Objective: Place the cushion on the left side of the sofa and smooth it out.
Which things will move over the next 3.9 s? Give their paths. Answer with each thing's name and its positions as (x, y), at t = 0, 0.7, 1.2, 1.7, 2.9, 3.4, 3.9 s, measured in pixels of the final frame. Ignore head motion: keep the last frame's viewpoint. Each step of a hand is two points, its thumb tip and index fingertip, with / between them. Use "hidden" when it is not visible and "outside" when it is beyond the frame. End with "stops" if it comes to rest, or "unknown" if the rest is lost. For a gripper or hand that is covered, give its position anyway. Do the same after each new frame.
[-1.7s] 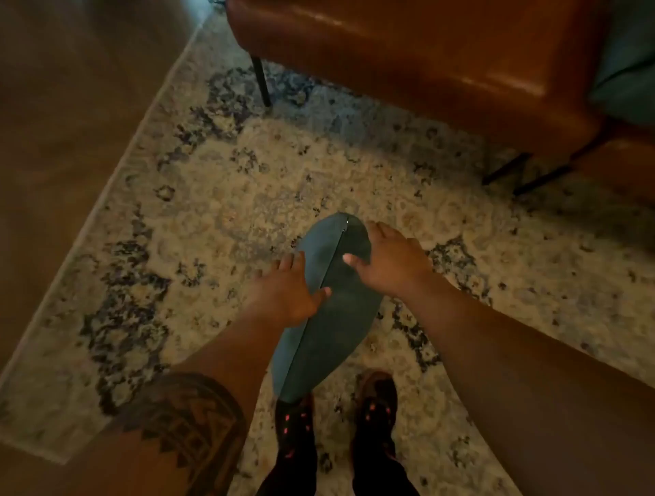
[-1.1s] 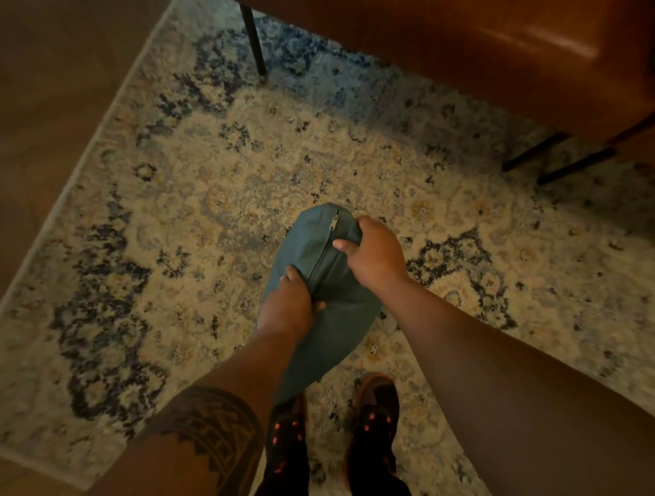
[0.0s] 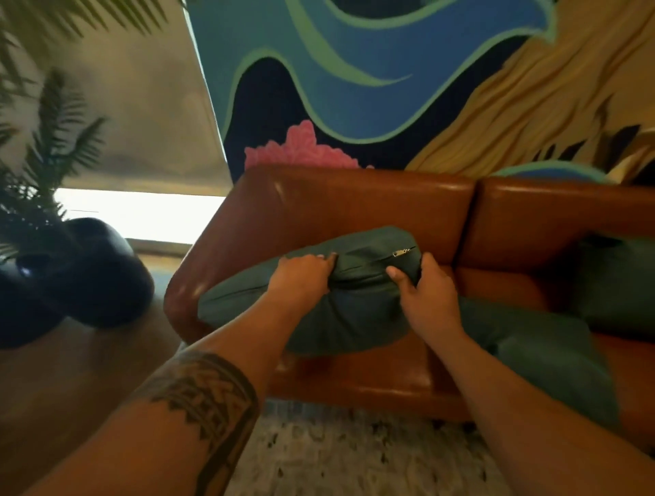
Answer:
green cushion: (325, 297) (334, 232) (339, 250) (344, 267) (347, 238) (348, 233) (345, 230)
left hand: (325, 281)/(333, 248) (332, 220)/(337, 205) (295, 220)/(284, 238) (309, 239)/(305, 258) (309, 225)/(312, 222) (305, 221)/(312, 217) (288, 216)/(287, 220)
right hand: (392, 264)/(413, 276) (375, 215)/(384, 223) unknown

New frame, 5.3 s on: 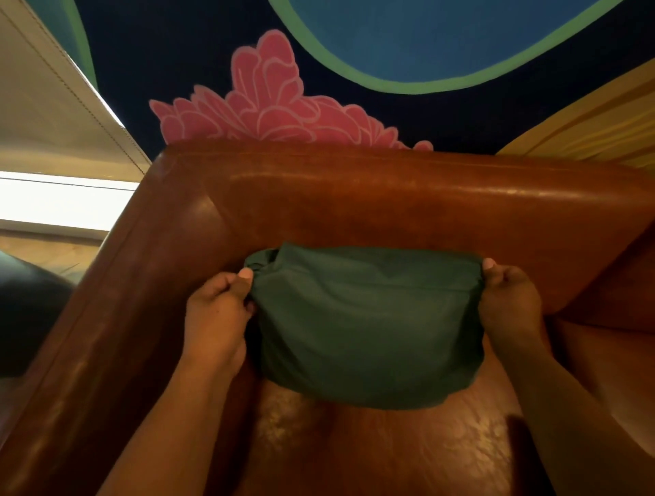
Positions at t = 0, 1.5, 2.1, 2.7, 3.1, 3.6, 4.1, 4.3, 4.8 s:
green cushion: (365, 325) (368, 321) (364, 321) (366, 323) (376, 320) (383, 322) (382, 317) (383, 314) (381, 310)
left hand: (247, 270)/(253, 288) (241, 256)/(258, 250) (252, 245)/(252, 250) (248, 241)/(248, 240) (255, 248)/(248, 258) (277, 236)/(264, 222) (351, 282)/(336, 243) (337, 275)/(319, 237) (272, 232)/(260, 228)
right hand: (491, 258)/(482, 275) (482, 254)/(478, 271) (482, 251)/(485, 270) (478, 263)/(474, 278) (480, 249)/(493, 278) (488, 254)/(517, 241) (405, 278)/(414, 245) (423, 271)/(437, 242) (495, 242)/(513, 259)

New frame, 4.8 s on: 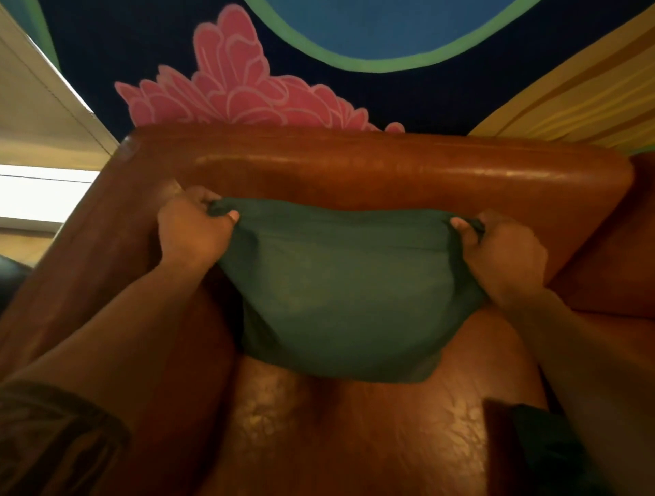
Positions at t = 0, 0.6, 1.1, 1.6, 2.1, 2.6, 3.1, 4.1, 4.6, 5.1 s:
green cushion: (348, 289) (344, 300) (334, 298) (347, 264) (349, 268) (354, 273) (348, 268) (345, 264) (346, 272) (345, 278)
left hand: (237, 211)/(225, 208) (236, 234)/(235, 250) (234, 254)/(202, 236) (323, 344)/(325, 263) (324, 335)/(325, 254) (334, 319)/(343, 259) (384, 290)/(406, 257) (380, 275)/(400, 239) (376, 280)/(393, 243) (333, 334)/(345, 298)
right hand: (460, 219)/(479, 236) (467, 257)/(485, 258) (455, 245)/(502, 224) (328, 304)/(346, 250) (331, 293)/(345, 244) (344, 328)/(340, 290) (343, 336)/(341, 300) (370, 317)/(404, 289) (369, 281)/(380, 245) (293, 211)/(312, 202)

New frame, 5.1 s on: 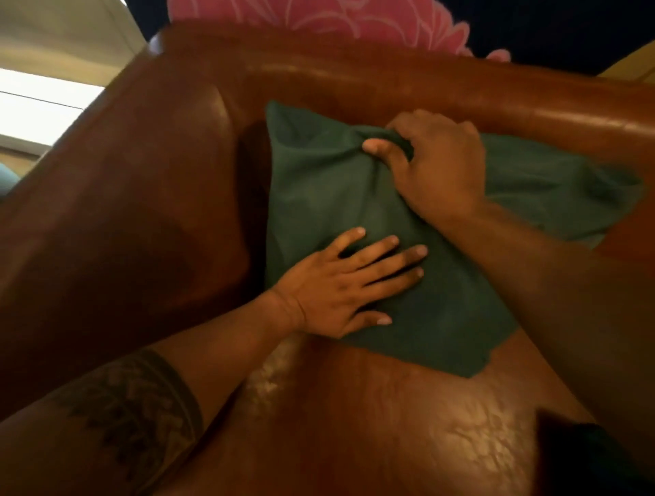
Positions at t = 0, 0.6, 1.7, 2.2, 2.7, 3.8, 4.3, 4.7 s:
green cushion: (414, 237) (408, 236) (413, 243) (414, 243) (420, 254) (417, 262) (409, 259) (410, 248)
left hand: (389, 305)/(411, 262) (368, 320)/(381, 275) (308, 84)/(268, 112) (254, 90)/(235, 102) (310, 87)/(293, 84) (354, 192)/(363, 169) (306, 136)/(280, 135) (301, 106)/(266, 123)
right hand: (368, 136)/(388, 134) (374, 133)/(389, 127) (581, 147)/(608, 146) (624, 143)/(629, 132) (607, 148)/(619, 147) (469, 226)/(486, 194) (551, 166)/(578, 174) (594, 145)/(589, 176)

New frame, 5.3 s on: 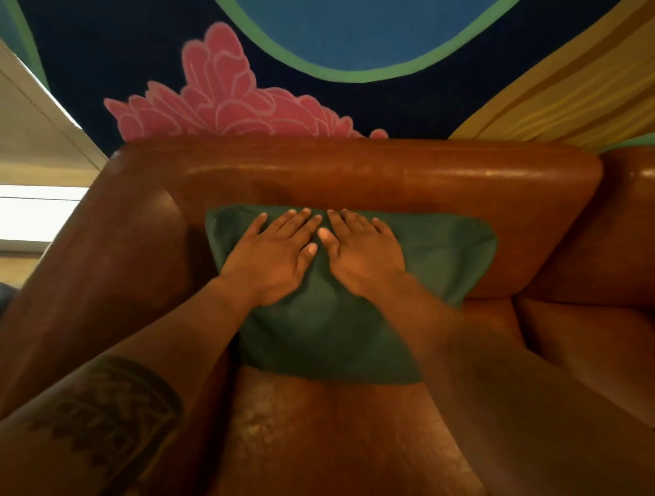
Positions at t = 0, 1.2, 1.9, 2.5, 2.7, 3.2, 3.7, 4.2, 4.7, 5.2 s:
green cushion: (343, 291) (342, 288) (343, 273) (355, 272) (352, 275) (353, 274) (350, 287) (349, 288) (343, 287) (332, 290)
left hand: (312, 248)/(316, 215) (235, 199)/(225, 210) (310, 309)/(335, 257) (310, 319)/(340, 272) (322, 288)/(348, 253) (355, 290)/(382, 258) (294, 237)/(273, 196) (172, 217)/(178, 224) (227, 203)/(214, 216) (214, 209)/(209, 214)
right hand: (323, 231)/(331, 210) (465, 209)/(470, 219) (350, 288)/(353, 231) (356, 374)/(335, 338) (340, 394)/(335, 389) (305, 366)/(275, 337) (458, 277)/(495, 263) (477, 225)/(489, 219) (457, 210)/(462, 212) (465, 205)/(461, 216)

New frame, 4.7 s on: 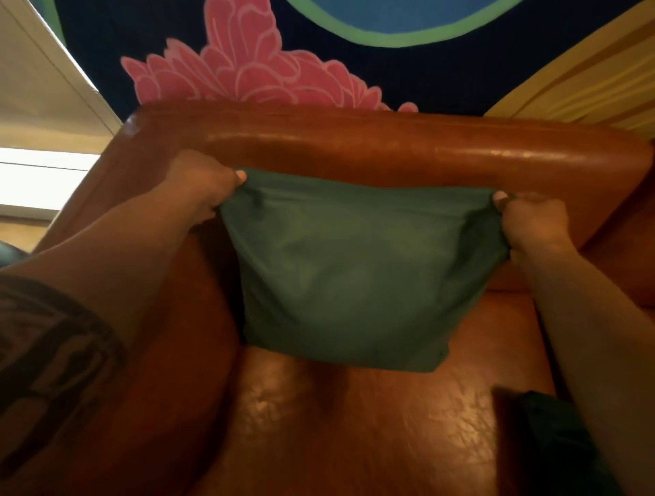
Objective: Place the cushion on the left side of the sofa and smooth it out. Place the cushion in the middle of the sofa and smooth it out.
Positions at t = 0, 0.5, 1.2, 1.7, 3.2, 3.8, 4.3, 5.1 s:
green cushion: (360, 268) (349, 270) (351, 274) stops
green cushion: (565, 445) (565, 445) (565, 445) (565, 445) (565, 445) (556, 488) (540, 480) (523, 409)
left hand: (245, 172)/(231, 185) (231, 177)/(226, 182) (305, 218)/(307, 187) (308, 171)/(293, 161) outside outside outside outside
right hand: (491, 191)/(494, 194) (499, 186)/(492, 199) (376, 213)/(380, 188) (386, 172)/(409, 149) outside outside outside outside

